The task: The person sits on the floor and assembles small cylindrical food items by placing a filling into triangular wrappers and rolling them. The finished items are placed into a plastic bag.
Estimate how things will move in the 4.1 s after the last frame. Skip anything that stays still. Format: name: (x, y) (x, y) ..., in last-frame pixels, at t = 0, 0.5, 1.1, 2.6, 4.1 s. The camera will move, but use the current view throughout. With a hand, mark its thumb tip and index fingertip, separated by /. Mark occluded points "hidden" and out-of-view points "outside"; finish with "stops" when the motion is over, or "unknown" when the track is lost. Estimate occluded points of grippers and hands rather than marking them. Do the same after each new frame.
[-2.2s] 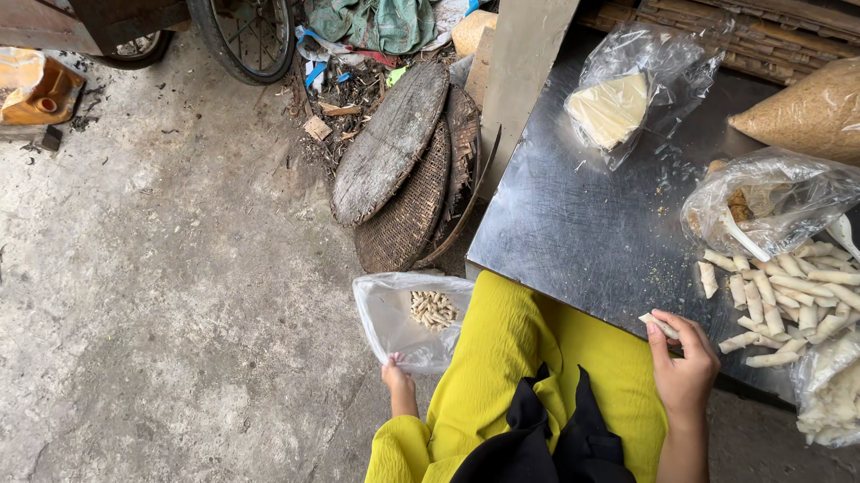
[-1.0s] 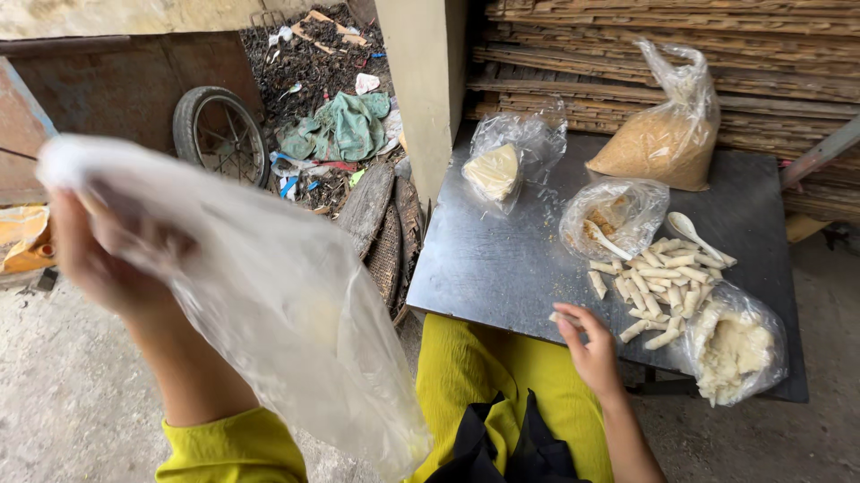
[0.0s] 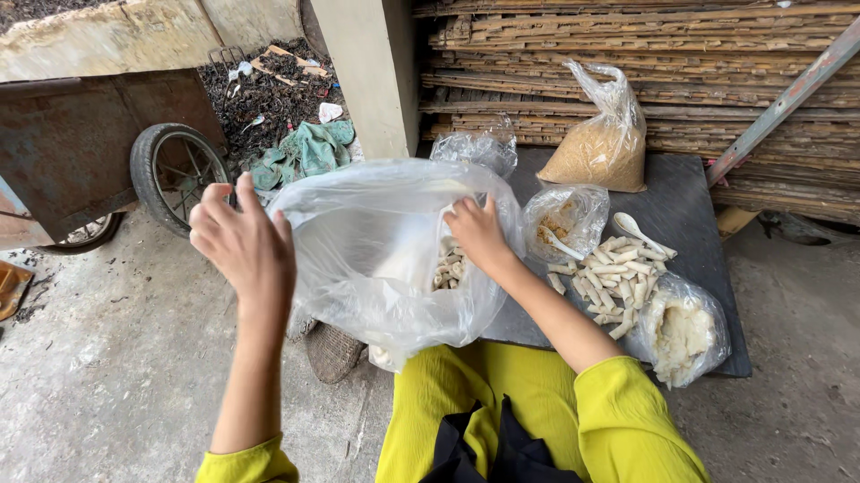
large clear plastic bag of rolls: (396, 262) (431, 279) (467, 254) (483, 267) (483, 267)
left hand: (270, 208)/(239, 178) (424, 251)/(419, 241) (435, 220)/(423, 203) (605, 334)/(600, 304) (667, 347)/(682, 289)
right hand: (456, 230)/(449, 218) (493, 276)/(479, 245) (592, 261)/(588, 249) (622, 289)/(618, 274) (722, 312)/(718, 293)

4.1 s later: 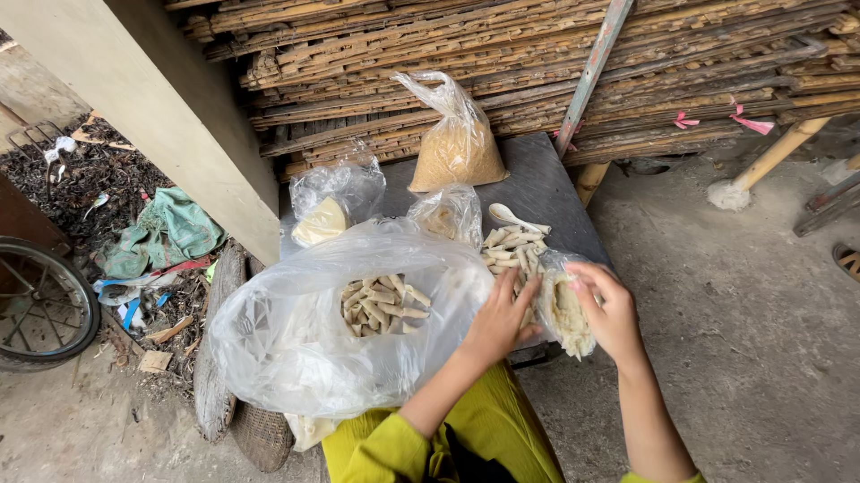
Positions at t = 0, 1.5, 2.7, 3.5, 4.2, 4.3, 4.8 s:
handful of pale food rolls: hidden (471, 305) (469, 330) (356, 308) hidden hidden hidden
handful of pale food rolls: hidden (512, 292) (510, 268) (392, 304) hidden hidden hidden
left hand: (545, 328)/(540, 273) (482, 304)/(467, 298) (480, 332)/(472, 319) (369, 316)/(343, 297) (464, 371)/(474, 349) (459, 357)/(472, 331) (470, 311)/(467, 280)
right hand: (575, 283)/(568, 267) (501, 303)/(516, 274) (493, 269)/(506, 266) (393, 318)/(396, 313) (484, 328)/(495, 282) (479, 323)/(494, 277) (479, 314)/(482, 295)

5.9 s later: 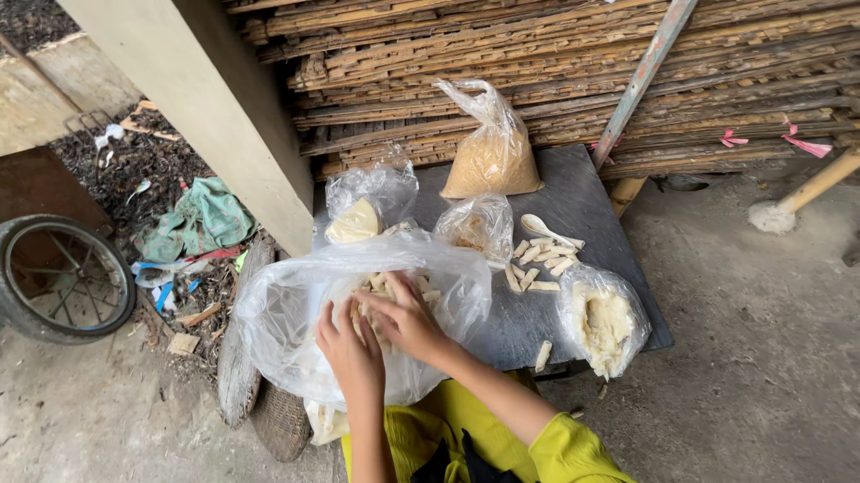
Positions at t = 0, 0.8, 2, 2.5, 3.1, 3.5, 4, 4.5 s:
handful of pale food rolls: hidden (549, 259) (564, 254) (563, 265) (422, 303) hidden hidden hidden
handful of pale food rolls: hidden (521, 282) (527, 268) (524, 277) (530, 287) (516, 303) (499, 320) (511, 317)
left hand: (365, 318)/(349, 298) (536, 336)/(530, 302) (545, 278)/(539, 264) (546, 278)/(539, 269) (554, 296)/(553, 275) (530, 310)/(526, 285) (505, 311)/(492, 289) (523, 335)/(524, 320)
right hand: (376, 313)/(359, 293) (578, 298)/(565, 281) (559, 271)/(562, 249) (564, 273)/(559, 265) (431, 317)/(411, 305) (515, 256)/(505, 248) (533, 260)/(536, 238) (534, 247)/(533, 235)

